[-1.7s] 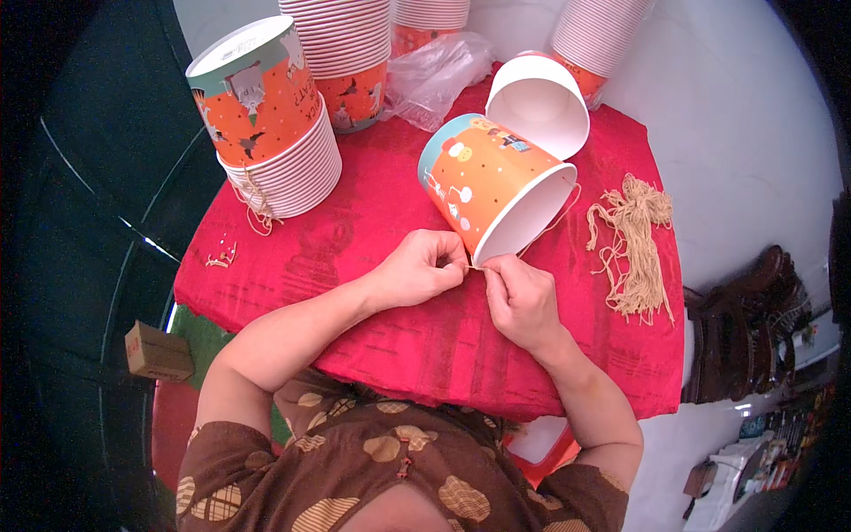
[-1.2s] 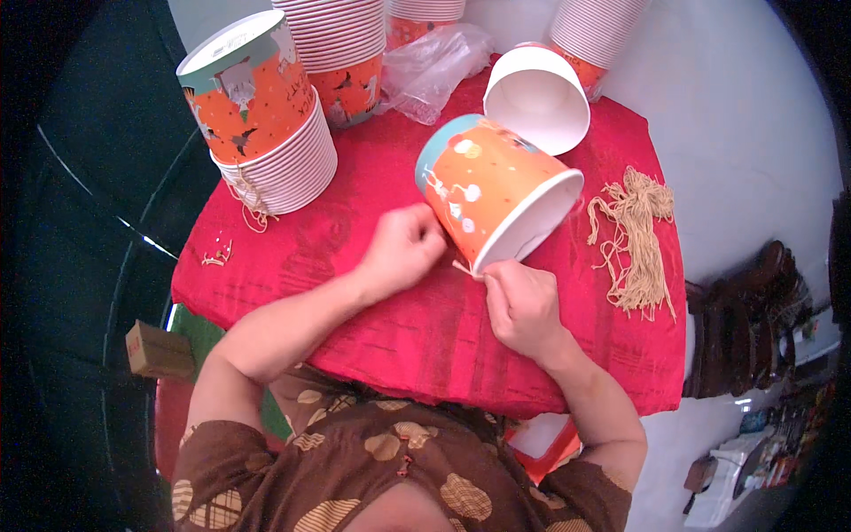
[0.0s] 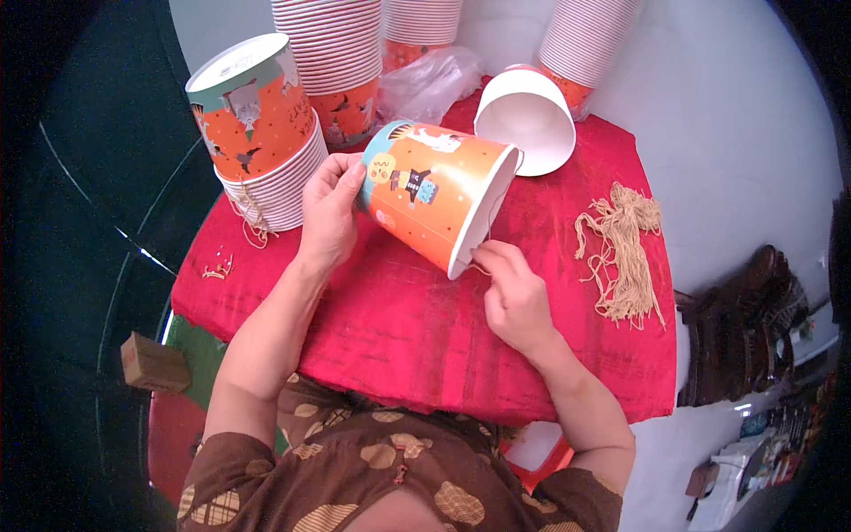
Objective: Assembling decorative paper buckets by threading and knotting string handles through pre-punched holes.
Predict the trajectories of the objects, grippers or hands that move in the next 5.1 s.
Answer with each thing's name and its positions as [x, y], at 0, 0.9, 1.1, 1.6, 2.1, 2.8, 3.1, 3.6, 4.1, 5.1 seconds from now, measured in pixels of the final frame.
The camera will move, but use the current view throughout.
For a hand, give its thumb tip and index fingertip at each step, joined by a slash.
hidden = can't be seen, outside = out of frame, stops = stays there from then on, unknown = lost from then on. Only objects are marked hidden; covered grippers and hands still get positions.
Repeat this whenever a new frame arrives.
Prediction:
orange Halloween paper bucket: [439, 193] [459, 194] [463, 194] [485, 201] [477, 202] [479, 202] [479, 200] [482, 202] [501, 210] [512, 213]
tan string handle: [481, 267] [517, 257] [523, 253] [501, 269] [535, 242] [536, 246] [536, 246] [537, 246] [546, 266] [548, 280]
left hand: [361, 165]/[366, 166] [389, 188]/[380, 182] [392, 190]/[385, 184] [414, 205]/[396, 191] [460, 290]/[455, 270] [462, 287]/[456, 280] [458, 286]/[454, 277] [455, 281]/[451, 274] [455, 276]/[450, 274] [445, 259]/[446, 257]
right hand: [495, 281]/[478, 257] [483, 285]/[487, 280] [518, 268]/[531, 269] [488, 278]/[501, 283] [473, 284]/[484, 281] [474, 283]/[478, 276] [480, 285]/[482, 280] [477, 283]/[482, 277] [479, 285]/[478, 278] [475, 288]/[473, 276]

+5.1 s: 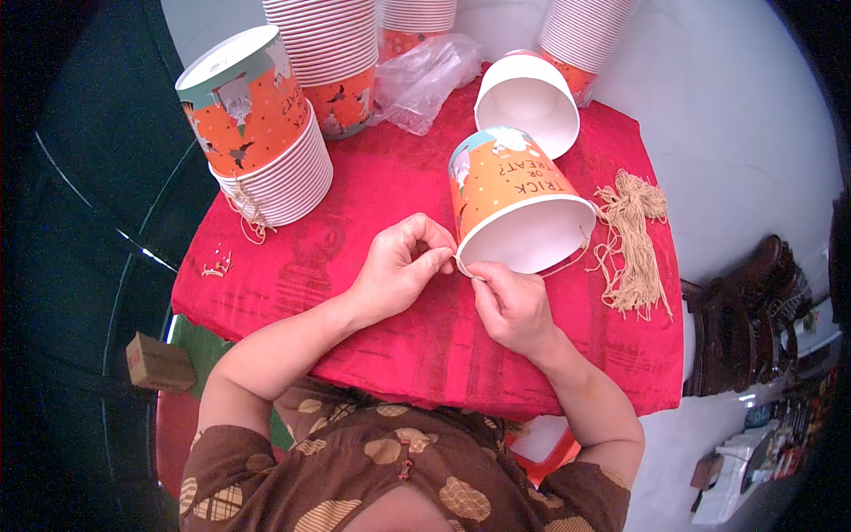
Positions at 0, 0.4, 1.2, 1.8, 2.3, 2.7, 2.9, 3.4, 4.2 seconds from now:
orange Halloween paper bucket: [516, 202] [529, 223] [550, 241] [549, 243] [543, 243] [545, 258] [546, 259] [537, 259] [507, 270]
tan string handle: [553, 271] [557, 301] [577, 322] [575, 324] [572, 330] [582, 346] [583, 348] [584, 345] [590, 345]
left hand: [447, 250]/[448, 248] [444, 249]/[447, 247] [465, 287]/[461, 290] [468, 277]/[462, 278] [460, 265]/[457, 267] [461, 263]/[456, 264] [463, 265]/[455, 266] [447, 227]/[457, 262] [459, 257]/[472, 226]
right hand: [478, 280]/[476, 268] [472, 283]/[467, 268] [480, 283]/[490, 290] [482, 289]/[493, 296] [478, 304]/[478, 305] [475, 306]/[473, 305] [478, 308]/[469, 307] [472, 320]/[462, 319] [453, 349]/[433, 343]

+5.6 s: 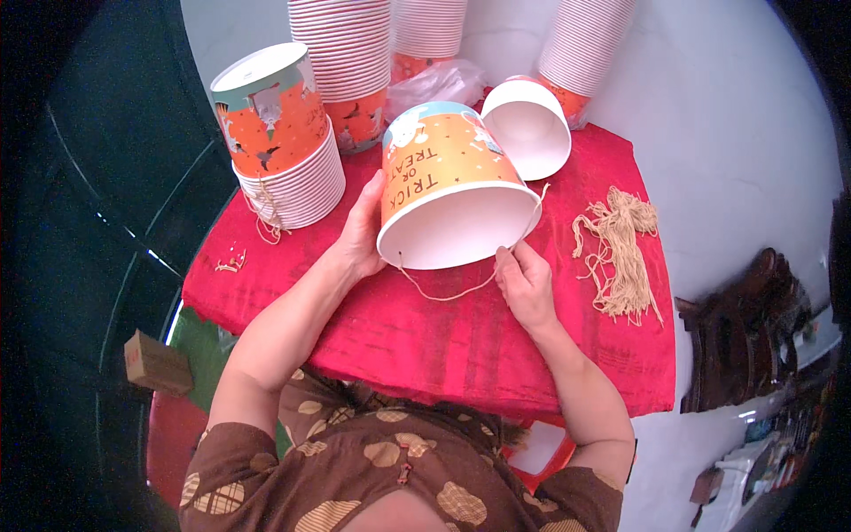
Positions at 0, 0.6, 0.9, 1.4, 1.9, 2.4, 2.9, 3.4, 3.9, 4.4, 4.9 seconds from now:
orange Halloween paper bucket: [452, 186] [461, 191] [456, 184] [458, 192] [477, 183] [467, 193] [460, 191] stops
tan string handle: [452, 298] [459, 291] [462, 290] [475, 283] [481, 278] [473, 311] [452, 290] [452, 294] [445, 290] stops
left hand: [378, 167]/[425, 173] [393, 167]/[438, 179] [391, 169]/[433, 179] [414, 192]/[427, 185] [391, 167]/[431, 182] [380, 180]/[442, 177] unknown
right hand: [500, 250]/[495, 262] [506, 246]/[501, 267] [513, 242]/[507, 245] [526, 246]/[553, 223] [548, 236]/[551, 233] [527, 240]/[523, 251] [525, 239]/[508, 245] [509, 250]/[500, 256] stops

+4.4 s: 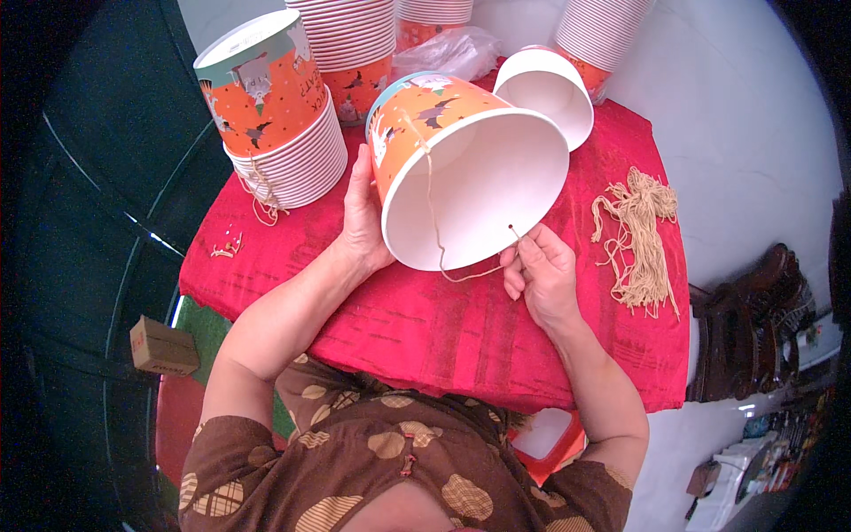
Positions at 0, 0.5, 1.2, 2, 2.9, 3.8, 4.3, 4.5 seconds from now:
orange Halloween paper bucket: [465, 170] [465, 169] [467, 174] [457, 160] [476, 182] [483, 183] [458, 157] [461, 157]
tan string handle: [448, 278] [450, 273] [446, 278] [461, 255] [462, 278] [482, 272] [514, 207] [516, 231]
left hand: [360, 141]/[430, 142] [358, 141]/[429, 140] [356, 142]/[435, 143] [355, 143]/[421, 135] [371, 149]/[438, 151] [416, 168]/[454, 177] [394, 149]/[445, 152] [401, 159]/[450, 157]
right hand: [524, 235]/[515, 246] [529, 235]/[518, 245] [529, 234]/[514, 240] [538, 228]/[540, 210] [524, 236]/[514, 261] [563, 220]/[562, 223] [545, 238]/[542, 226] [494, 264]/[481, 236]

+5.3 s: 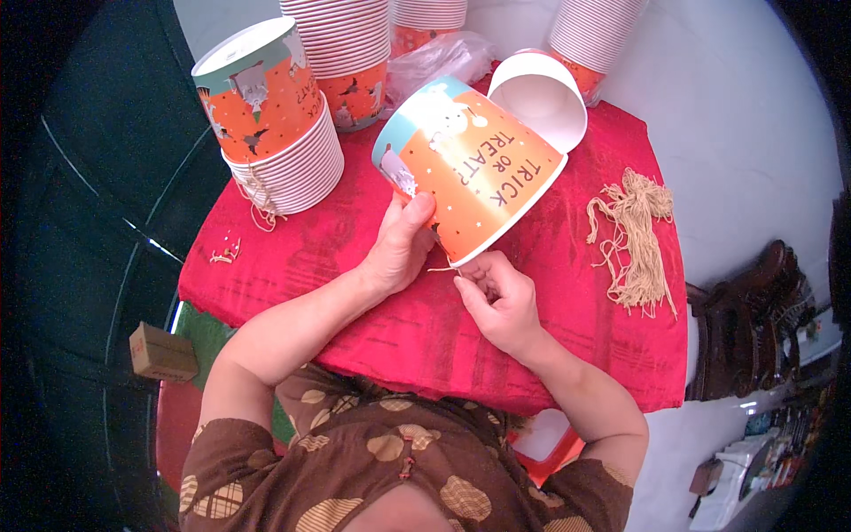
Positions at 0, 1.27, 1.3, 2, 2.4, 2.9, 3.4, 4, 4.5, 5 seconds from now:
orange Halloween paper bucket: [469, 168] [465, 166] [463, 164] [484, 169] [467, 174] [457, 167] [460, 167] hidden hidden [447, 161]
tan string handle: [452, 269] [513, 222] [513, 223] [485, 273] [513, 239] [513, 228] [517, 225] [516, 210] [514, 209] [511, 228]
left hand: [424, 193]/[442, 167] [394, 167]/[433, 153] [391, 167]/[431, 151] [401, 185]/[445, 157] [374, 164]/[425, 151] [361, 164]/[418, 145] [363, 169]/[420, 144] unknown
right hand: [459, 279]/[462, 270] [471, 270]/[477, 268] [474, 267]/[477, 266] [491, 247]/[484, 258] [494, 243]/[485, 261] [488, 253]/[477, 267] [485, 255]/[477, 268] [491, 252]/[481, 260] [488, 255]/[479, 262] [485, 256]/[479, 265]

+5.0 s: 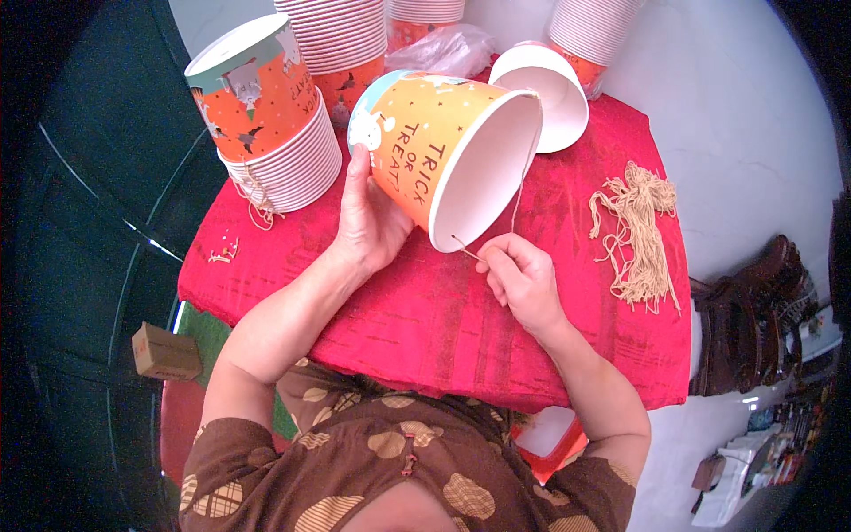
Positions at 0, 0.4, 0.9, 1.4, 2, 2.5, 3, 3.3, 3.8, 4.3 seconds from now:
orange Halloween paper bucket: [447, 156] [439, 154] [442, 152] [450, 155] [454, 178] [468, 194] [483, 189] [481, 189] [472, 179] [476, 192]
tan string handle: [513, 223] [519, 222] [526, 217] [523, 224] [474, 262] [431, 286] [484, 282] [485, 282] [488, 277] [488, 273]
left hand: [350, 142]/[414, 133] [353, 128]/[405, 132] [358, 124]/[407, 129] [366, 124]/[417, 131] [375, 129]/[420, 143] [390, 139]/[429, 160] [402, 156]/[450, 164] [400, 163]/[452, 170] [393, 153]/[440, 164] [407, 157]/[450, 173]
right hand: [487, 252]/[481, 262] [501, 244]/[502, 239] [507, 239]/[509, 232] [507, 240]/[506, 231] [530, 228]/[540, 212] [531, 222]/[546, 213] [546, 213]/[543, 224] [543, 217]/[539, 219] [536, 222]/[548, 208] [565, 221]/[567, 214]

